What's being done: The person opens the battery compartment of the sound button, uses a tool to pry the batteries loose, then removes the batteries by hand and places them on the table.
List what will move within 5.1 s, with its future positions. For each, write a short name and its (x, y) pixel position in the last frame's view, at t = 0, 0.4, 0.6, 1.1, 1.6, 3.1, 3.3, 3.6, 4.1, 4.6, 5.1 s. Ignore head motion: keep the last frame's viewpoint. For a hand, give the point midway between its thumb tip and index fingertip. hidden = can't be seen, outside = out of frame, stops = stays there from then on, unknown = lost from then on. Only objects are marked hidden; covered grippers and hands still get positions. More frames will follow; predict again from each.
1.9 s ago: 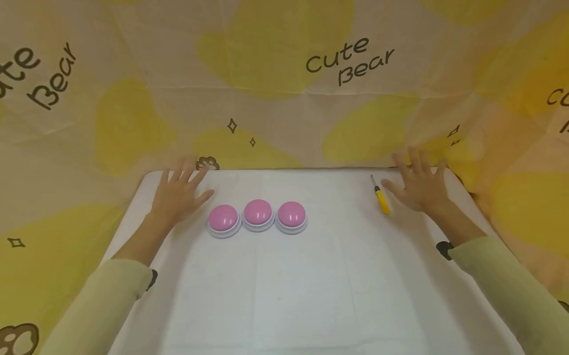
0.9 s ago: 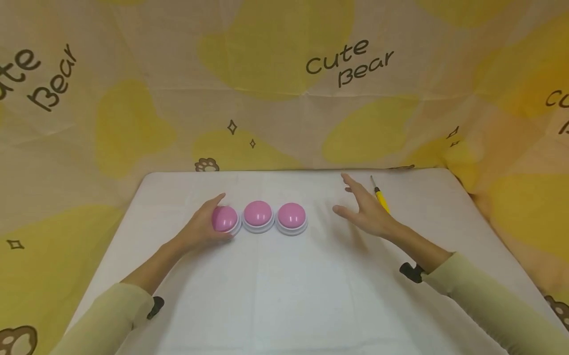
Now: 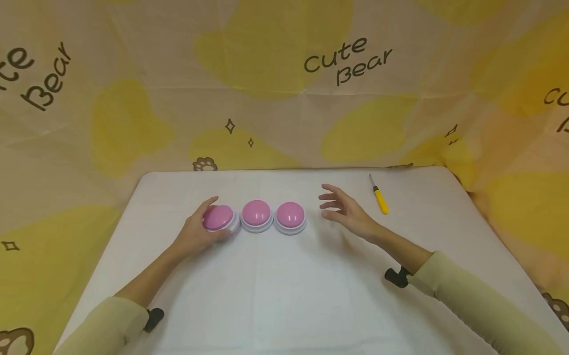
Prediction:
pink and white sound button: (220, 220) (231, 210) (245, 209) (260, 211) (272, 214) (298, 243) (297, 245) stops
left hand: (220, 214) (230, 204) (242, 205) (261, 204) (272, 210) (297, 244) (297, 247) stops
right hand: (318, 199) (316, 199) (314, 199) (311, 199) (308, 203) (298, 239) (297, 241) stops

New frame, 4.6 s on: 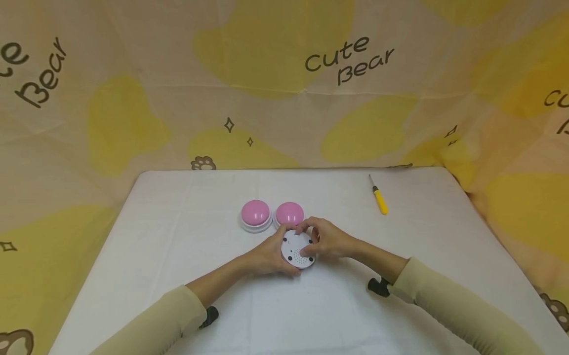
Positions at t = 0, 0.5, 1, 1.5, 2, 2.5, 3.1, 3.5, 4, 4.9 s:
white battery cover: (298, 240) (298, 239) (299, 240) (300, 241) (298, 240) (298, 238) (320, 206) (329, 195) (334, 190) (334, 189)
right hand: (295, 245) (295, 245) (296, 245) (297, 246) (297, 245) (301, 235) (323, 201) (334, 191) (338, 187) (352, 179)

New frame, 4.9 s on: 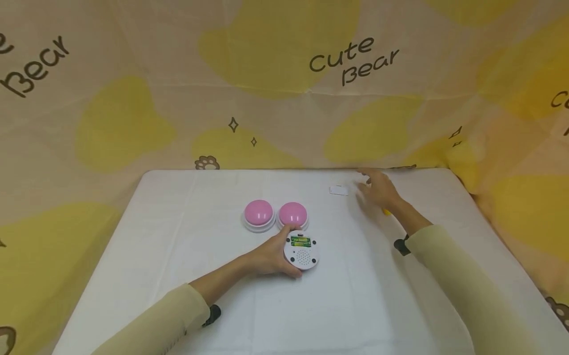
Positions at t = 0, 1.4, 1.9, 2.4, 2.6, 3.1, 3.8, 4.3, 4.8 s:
yellow-handled screwdriver: (385, 209) (366, 181) (349, 194) (340, 224) (338, 227) (334, 229) stops
right hand: (355, 178) (362, 186) (346, 199) (333, 232) (331, 235) stops

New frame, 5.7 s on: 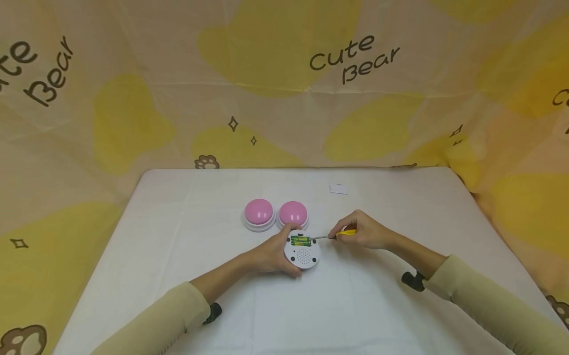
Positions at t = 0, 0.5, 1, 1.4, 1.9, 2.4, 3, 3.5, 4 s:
yellow-handled screwdriver: (340, 234) (341, 234) (341, 233) (342, 232) (345, 230) stops

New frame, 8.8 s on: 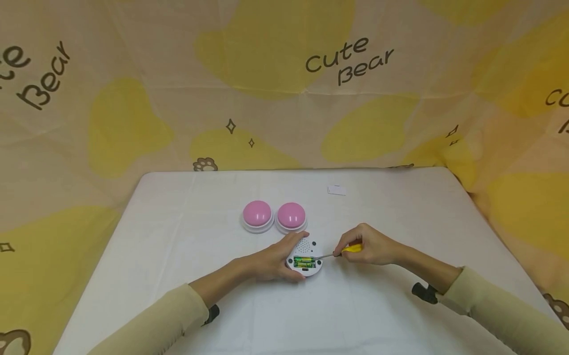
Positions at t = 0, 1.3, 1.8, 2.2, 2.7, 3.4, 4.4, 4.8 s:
yellow-handled screwdriver: (344, 250) (346, 250) (346, 250) (349, 244) (370, 194) (377, 193) (375, 196) (374, 198)
right hand: (335, 257) (336, 256) (338, 255) (341, 246) (364, 196) (371, 194) (369, 194) (332, 218)

